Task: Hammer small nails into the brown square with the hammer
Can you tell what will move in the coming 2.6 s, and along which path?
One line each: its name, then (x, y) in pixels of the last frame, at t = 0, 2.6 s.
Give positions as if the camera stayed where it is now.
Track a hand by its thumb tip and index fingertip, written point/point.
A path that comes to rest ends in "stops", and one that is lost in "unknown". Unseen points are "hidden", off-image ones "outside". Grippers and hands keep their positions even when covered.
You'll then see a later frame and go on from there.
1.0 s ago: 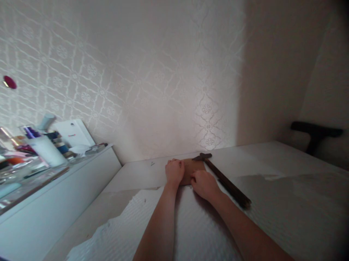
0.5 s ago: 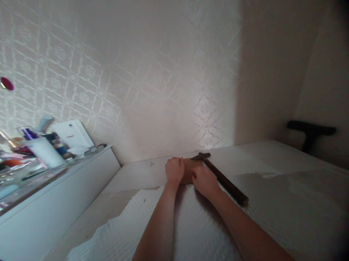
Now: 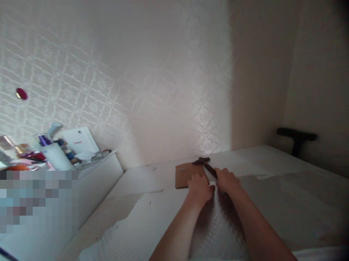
dark hammer: (215, 173) (201, 170)
left hand: (213, 185)/(205, 180) (201, 189)/(197, 179)
right hand: (217, 179)/(215, 172) (203, 172)/(197, 165)

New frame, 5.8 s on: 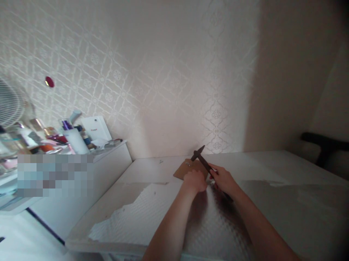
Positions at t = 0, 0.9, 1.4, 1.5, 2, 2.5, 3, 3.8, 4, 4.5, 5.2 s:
brown square board: (192, 172) (202, 180) stops
small metal nail: hidden (197, 173) (198, 172) (198, 171) (195, 164) (196, 169) stops
right hand: (212, 171)/(206, 164) (217, 171)/(217, 164) (216, 172)/(216, 165) (216, 172)/(215, 165) (215, 172)/(215, 166) (215, 172)/(214, 167) (215, 172)/(214, 167) (215, 172)/(214, 167) (216, 172)/(214, 166) (215, 170)/(215, 163) (215, 169)/(215, 162)

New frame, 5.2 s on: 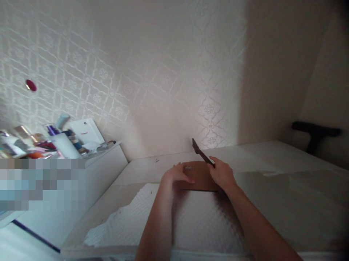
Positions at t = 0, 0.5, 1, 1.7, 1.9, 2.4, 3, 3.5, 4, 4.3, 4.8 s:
dark hammer: (209, 160) (203, 162) (201, 164) (202, 164) (203, 162) (205, 160) (208, 161) (206, 162) stops
brown square board: (196, 176) (192, 167) (192, 166) (192, 166) stops
left hand: (194, 185)/(189, 165) (193, 171)/(181, 162) (192, 170)/(181, 162) (193, 170)/(181, 162) (193, 171)/(181, 157) (199, 169)/(184, 154) (195, 166)/(180, 150) stops
right hand: (210, 164)/(209, 157) (206, 165)/(202, 158) (204, 167)/(199, 160) (205, 166)/(200, 160) (206, 165)/(200, 158) (207, 162)/(202, 156) (213, 165)/(207, 158) (211, 166)/(204, 158) stops

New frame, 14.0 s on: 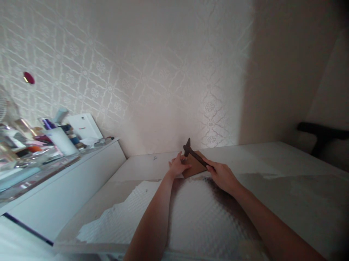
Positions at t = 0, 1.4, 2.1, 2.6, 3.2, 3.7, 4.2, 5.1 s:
dark hammer: (204, 163) (205, 163) (205, 164) (205, 164) (204, 163) (204, 163) (204, 164) (223, 160)
right hand: (208, 167)/(201, 159) (209, 166)/(202, 159) (209, 166)/(202, 159) (209, 167)/(201, 159) (209, 167)/(202, 159) (208, 168)/(201, 160) (209, 167)/(202, 160) (225, 165)/(224, 160)

